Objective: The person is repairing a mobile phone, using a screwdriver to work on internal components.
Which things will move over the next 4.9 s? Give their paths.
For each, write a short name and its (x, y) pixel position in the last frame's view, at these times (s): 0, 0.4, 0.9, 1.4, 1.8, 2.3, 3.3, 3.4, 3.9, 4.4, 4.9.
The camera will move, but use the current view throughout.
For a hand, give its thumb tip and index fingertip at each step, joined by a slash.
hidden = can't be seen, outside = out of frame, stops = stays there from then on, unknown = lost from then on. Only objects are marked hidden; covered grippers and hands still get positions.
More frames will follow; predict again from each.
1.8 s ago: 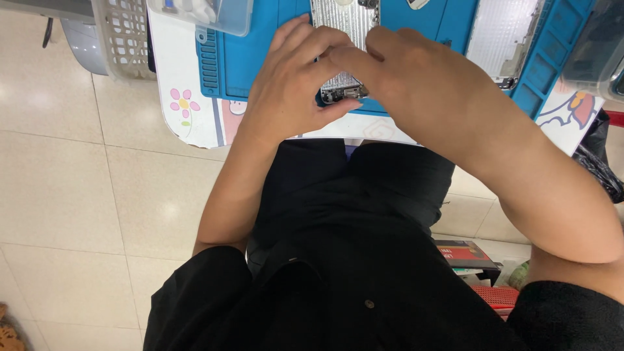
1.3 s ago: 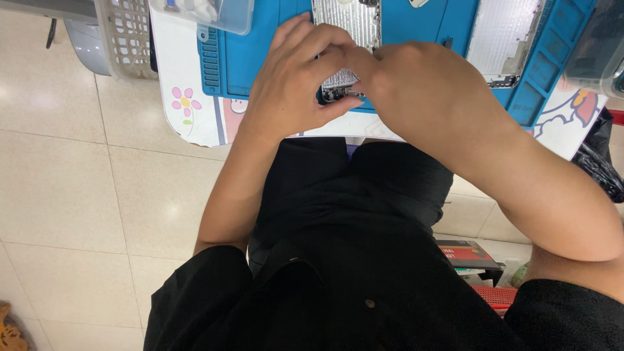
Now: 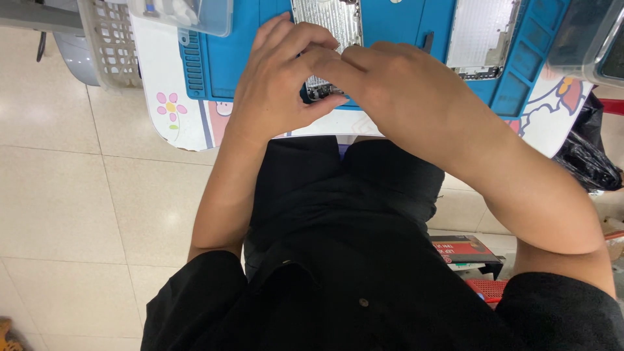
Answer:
gold precision screwdriver: (333, 90) (392, 74) (406, 42) (399, 78) (388, 89) (375, 88) (352, 88) hidden hidden hidden hidden
left hand: (339, 100)/(334, 65) (338, 100)/(336, 67) (340, 100)/(336, 89) (339, 102)/(330, 91) (339, 101)/(334, 71) stops
right hand: (364, 90)/(316, 62) (387, 83)/(384, 47) (397, 66)/(404, 64) (394, 81)/(385, 74) (379, 91)/(366, 90) (356, 86)/(353, 90) (336, 101)/(350, 77) (334, 104)/(343, 76) (352, 108)/(337, 94) (341, 100)/(344, 75) (358, 100)/(327, 68)

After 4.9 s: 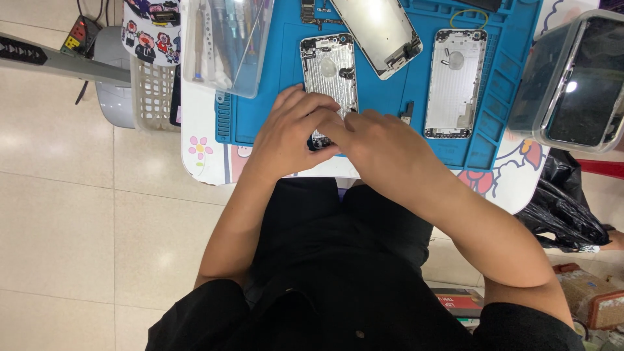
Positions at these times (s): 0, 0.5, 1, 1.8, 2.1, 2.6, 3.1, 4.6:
gold precision screwdriver: hidden hidden (346, 138) (388, 138) (386, 138) (392, 138) (436, 146) (414, 137)
left hand: (342, 148)/(335, 122) (341, 150)/(337, 123) (343, 148)/(337, 121) (345, 142)/(341, 122) (345, 142)/(341, 125) (341, 133)/(335, 128) (362, 131)/(360, 126) (328, 110)/(354, 93)
right hand: (355, 149)/(331, 124) (339, 153)/(334, 123) (359, 150)/(345, 130) (383, 136)/(386, 132) (380, 135)/(383, 131) (390, 137)/(392, 133) (436, 142)/(442, 141) (422, 134)/(407, 131)

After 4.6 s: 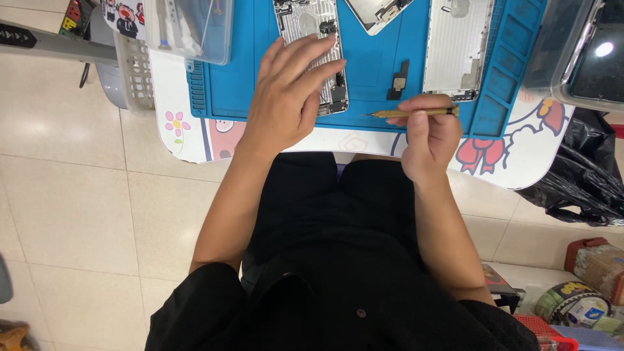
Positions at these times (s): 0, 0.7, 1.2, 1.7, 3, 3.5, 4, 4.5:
gold precision screwdriver: (411, 113) (364, 105) (364, 107) (355, 104) hidden hidden (329, 113) (376, 99)
left hand: (314, 86)/(341, 65) (316, 85)/(336, 61) (316, 83)/(336, 62) (317, 83)/(336, 62) (320, 95)/(331, 73) (322, 96)/(331, 76) (315, 91)/(334, 72) (303, 87)/(323, 70)
right hand: (419, 110)/(404, 107) (357, 101)/(356, 101) (357, 103)/(356, 103) (341, 105)/(345, 103) (328, 111)/(312, 106) (325, 114)/(310, 109) (335, 115)/(335, 105) (378, 91)/(378, 96)

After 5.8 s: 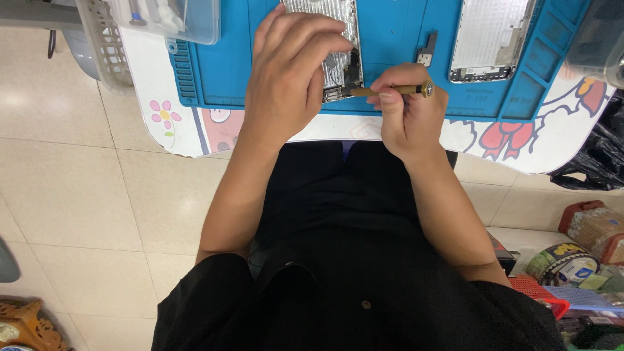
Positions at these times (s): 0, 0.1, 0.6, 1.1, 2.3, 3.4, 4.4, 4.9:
gold precision screwdriver: (388, 91) (388, 90) (387, 91) (354, 95) hidden hidden (390, 88) (402, 89)
left hand: (316, 60)/(342, 48) (316, 60)/(342, 48) (317, 61)/(343, 49) (315, 63)/(339, 49) (331, 71)/(340, 50) (327, 71)/(340, 52) (311, 64)/(339, 50) (345, 101)/(331, 88)
right hand: (383, 84)/(384, 84) (386, 84)/(385, 82) (384, 84)/(385, 84) (341, 106)/(350, 94) (350, 103)/(321, 86) (347, 112)/(326, 102) (372, 92)/(380, 83) (398, 78)/(406, 84)

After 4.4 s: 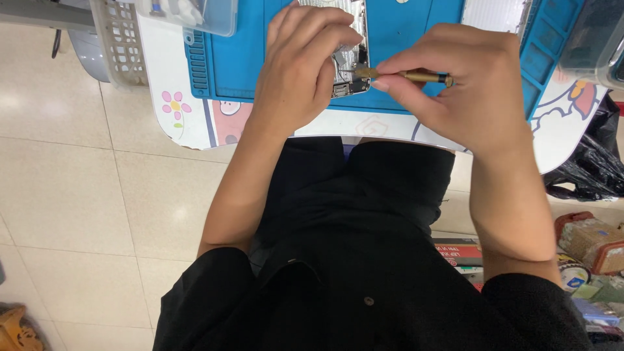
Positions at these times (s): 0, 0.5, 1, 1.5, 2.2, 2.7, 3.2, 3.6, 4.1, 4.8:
gold precision screwdriver: (400, 75) (407, 83) (402, 91) (400, 92) (403, 89) (402, 91) (399, 91) (398, 92) (398, 93) hidden
left hand: (322, 57)/(350, 43) (353, 94)/(340, 81) (350, 92)/(340, 85) (352, 95)/(336, 85) (345, 79)/(336, 81) (347, 78)/(347, 78) (346, 83)/(350, 83) (340, 81)/(345, 88) (338, 82)/(344, 89) (334, 86)/(341, 83)
right hand: (382, 79)/(391, 70) (404, 72)/(411, 79) (392, 82)/(402, 85) (392, 86)/(402, 87) (402, 79)/(408, 83) (404, 79)/(407, 85) (395, 81)/(402, 86) (394, 81)/(401, 87) (389, 84)/(399, 87) (352, 83)/(376, 70)

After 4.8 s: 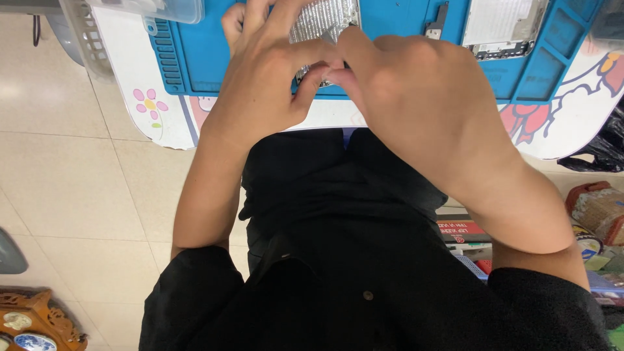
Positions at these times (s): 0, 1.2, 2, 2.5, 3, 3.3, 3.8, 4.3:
gold precision screwdriver: hidden (389, 65) (396, 83) (390, 82) (393, 81) (394, 81) (398, 82) (392, 82)
right hand: (333, 79)/(359, 62) (370, 72)/(378, 61) (395, 65)/(407, 75) (388, 64)/(401, 80) (392, 61)/(405, 79) (393, 62)/(405, 81) (397, 61)/(409, 81) (393, 62)/(404, 82)

